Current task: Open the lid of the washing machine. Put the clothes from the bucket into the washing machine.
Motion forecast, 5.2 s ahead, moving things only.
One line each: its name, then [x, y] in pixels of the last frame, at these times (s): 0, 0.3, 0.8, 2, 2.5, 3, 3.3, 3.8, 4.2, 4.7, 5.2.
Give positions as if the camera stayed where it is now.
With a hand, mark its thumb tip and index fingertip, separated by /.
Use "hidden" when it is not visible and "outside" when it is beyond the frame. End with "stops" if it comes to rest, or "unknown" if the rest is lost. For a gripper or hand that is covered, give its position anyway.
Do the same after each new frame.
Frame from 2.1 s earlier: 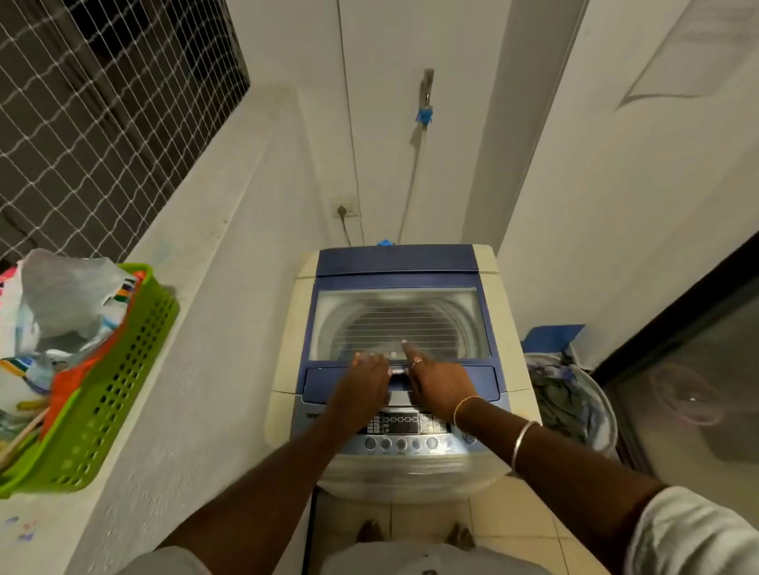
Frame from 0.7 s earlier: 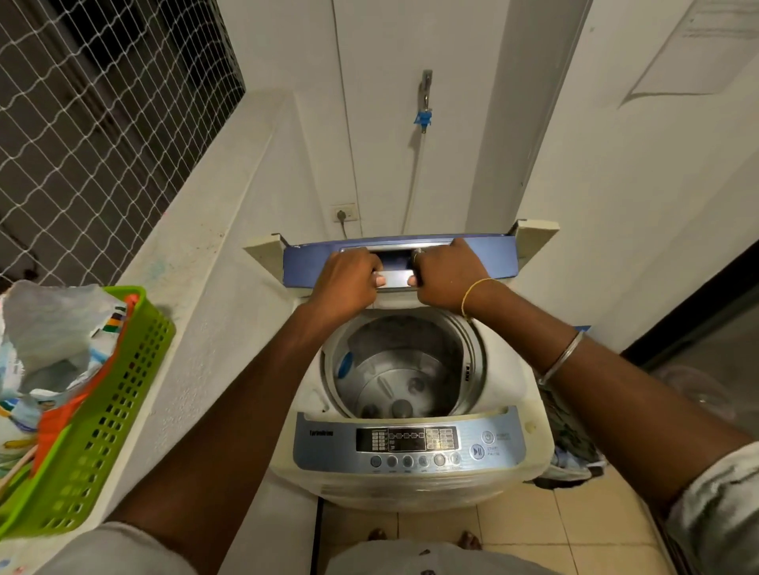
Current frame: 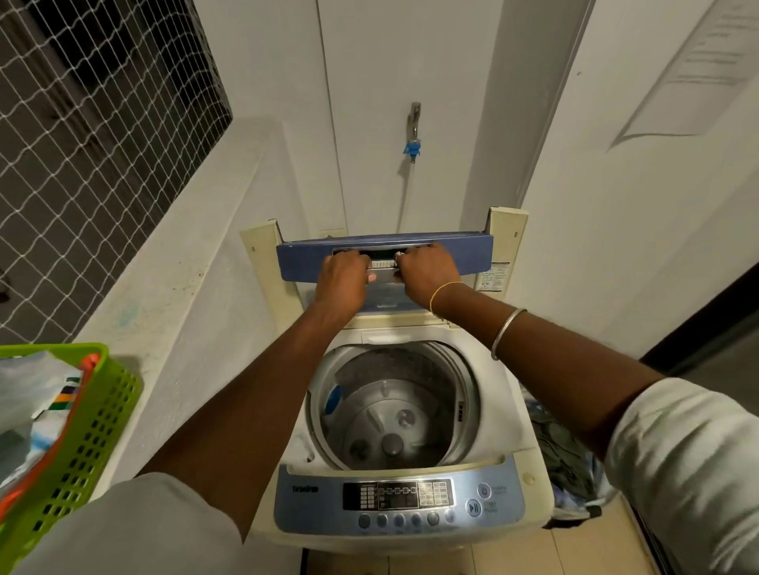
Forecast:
left hand: [369, 275]/[365, 272] [371, 268]/[365, 266] [366, 265]/[365, 267] [341, 298]/[326, 256] [346, 297]/[324, 256] [348, 304]/[327, 264] [368, 339]/[344, 298] [392, 430]/[373, 386] [375, 461]/[357, 419] [400, 462]/[382, 424] [514, 449]/[495, 414]
right hand: [401, 271]/[405, 267] [404, 271]/[409, 266] [404, 269]/[408, 262] [406, 293]/[414, 253] [409, 292]/[420, 251] [404, 306]/[420, 262] [415, 337]/[431, 290] [434, 423]/[444, 372] [417, 455]/[428, 404] [439, 455]/[444, 409] [539, 450]/[535, 405]

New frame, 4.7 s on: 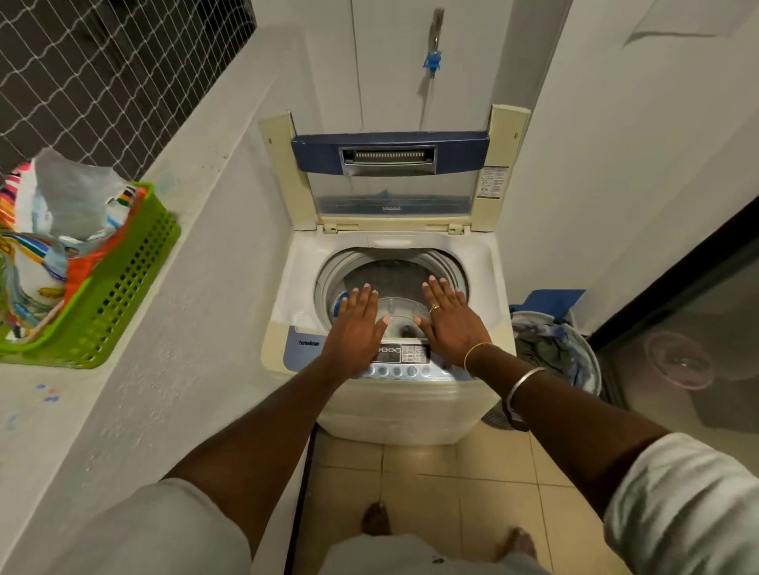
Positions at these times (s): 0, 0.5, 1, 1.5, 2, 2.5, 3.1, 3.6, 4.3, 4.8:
dark grey-green garment: [546, 352] [546, 352] [546, 352] [546, 352] [523, 361] [532, 336] [454, 238] [382, 298] [391, 326] [391, 326]
blue plaid shirt: [575, 368] [575, 368] [575, 368] [575, 368] [575, 368] [575, 368] [575, 368] [575, 368] [575, 368] [533, 352]
left hand: [385, 318]/[373, 292] [482, 314]/[472, 290] [531, 319]/[534, 288] [540, 330]/[533, 320] [531, 369]/[515, 346] [549, 333]/[536, 322] [465, 233]/[450, 216] [399, 281]/[389, 282] [545, 263]/[543, 260] [531, 350]/[524, 337]
right hand: [418, 315]/[427, 283] [505, 320]/[509, 288] [544, 322]/[554, 295] [553, 343]/[553, 321] [530, 354]/[528, 348] [550, 309]/[552, 308] [495, 253]/[491, 248] [415, 276]/[419, 264] [549, 271]/[548, 275] [537, 346]/[545, 338]

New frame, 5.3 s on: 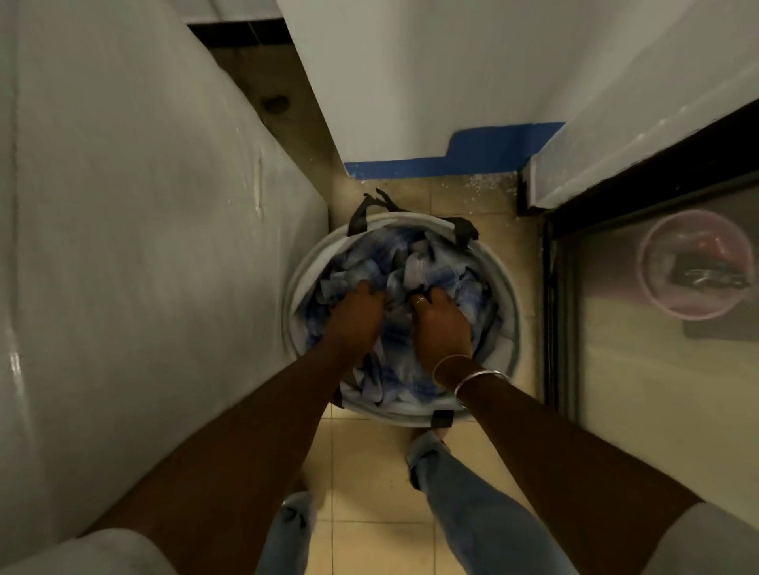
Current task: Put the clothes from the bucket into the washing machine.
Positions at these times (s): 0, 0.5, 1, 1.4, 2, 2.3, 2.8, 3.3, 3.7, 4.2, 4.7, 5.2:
blue plaid shirt: [401, 314] [386, 277] outside outside outside outside outside outside outside stops
black and white patterned garment: hidden hidden [320, 362] [320, 362] [320, 362] [320, 362] [320, 362] [320, 362] [320, 362] [320, 362] [407, 305] [421, 292]
left hand: [384, 313]/[379, 292] [360, 314]/[347, 265] unknown
right hand: [416, 315]/[416, 304] [339, 295]/[338, 292] outside/[28, 260] unknown

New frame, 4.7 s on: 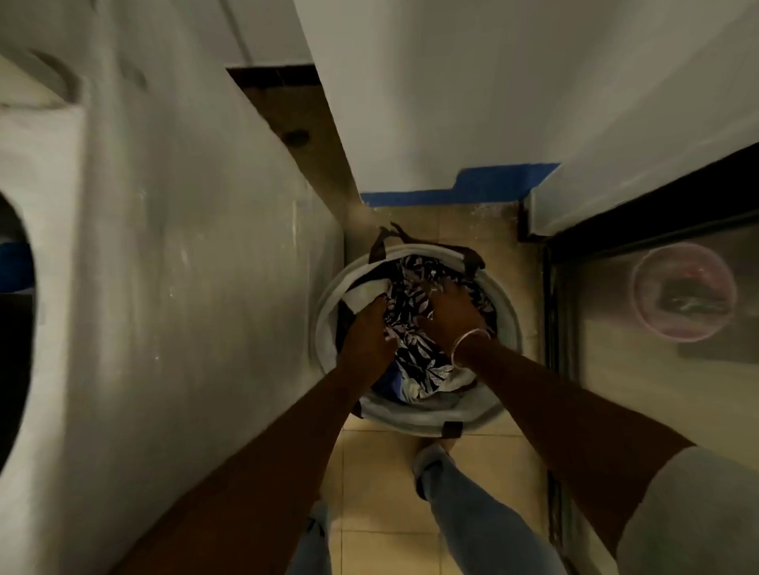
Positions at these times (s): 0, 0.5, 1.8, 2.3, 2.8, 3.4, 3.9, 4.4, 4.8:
black and white patterned garment: [421, 326] [432, 314] outside [36, 283] [77, 307] stops
cream cloth and olive trousers bunch: [448, 379] [448, 379] [448, 379] [448, 379] [448, 379] [448, 379] [417, 330] [429, 304] [390, 291]
left hand: [400, 331]/[388, 301] [423, 351]/[389, 297] outside outside outside [389, 301]/[397, 296] [400, 332]/[397, 314] [426, 328]/[413, 296] [321, 309]/[314, 254]
right hand: [417, 317]/[427, 278] [413, 312]/[417, 305] unknown

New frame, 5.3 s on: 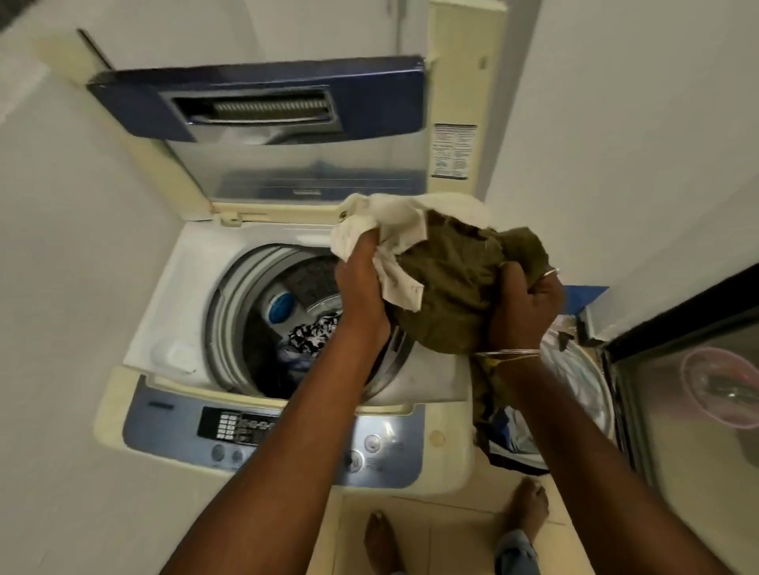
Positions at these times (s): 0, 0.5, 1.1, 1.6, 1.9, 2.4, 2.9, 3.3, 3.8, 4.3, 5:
cream cloth and olive trousers bunch: [439, 270] [391, 298] [314, 300] [303, 308] [323, 350] [332, 338] stops
blue and light grey clothes bunch: [512, 429] [512, 429] [512, 429] [512, 429] [512, 429] [512, 429] [512, 429] [523, 398] [525, 387] [551, 349] [531, 269]
left hand: [373, 234]/[373, 234] [259, 311]/[264, 315] [270, 291]/[267, 286] [288, 304]/[284, 308] [311, 318]/[309, 322] [454, 247]/[455, 251] [540, 310]/[540, 317] [499, 395]/[493, 391] [519, 396]/[497, 368] [544, 338]/[529, 334] [451, 246]/[470, 248]
right hand: [500, 260]/[495, 283] [313, 261]/[324, 276] [278, 310]/[304, 236] [327, 307]/[341, 292] [326, 315]/[352, 294] [476, 257]/[476, 258] [571, 322]/[569, 325] [516, 381]/[529, 367] [535, 370]/[531, 370] [548, 390]/[591, 365] [573, 297]/[596, 284]

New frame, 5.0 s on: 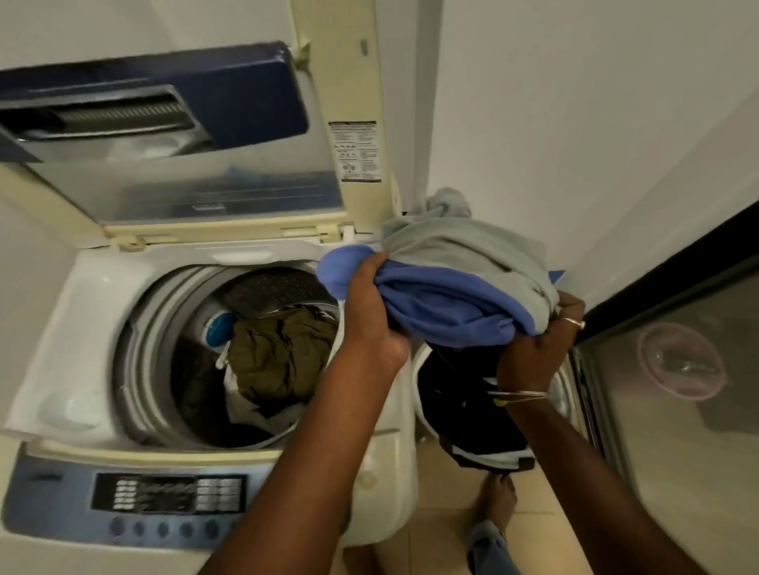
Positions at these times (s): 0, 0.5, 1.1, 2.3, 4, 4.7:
blue and light grey clothes bunch: [451, 282] [169, 290] [215, 381] [215, 381] [215, 381] hidden
black garment: [465, 409] [465, 409] [465, 409] [481, 377] [369, 310] [312, 329]
left hand: [369, 258]/[391, 259] [157, 334]/[182, 328] [220, 325]/[231, 325] [458, 368]/[460, 373] [266, 289]/[288, 279] [191, 343]/[198, 333]
right hand: [507, 302]/[528, 287] [214, 265]/[231, 248] [264, 311]/[286, 297] [462, 411]/[476, 393] [426, 289]/[435, 267] [225, 364]/[217, 318]

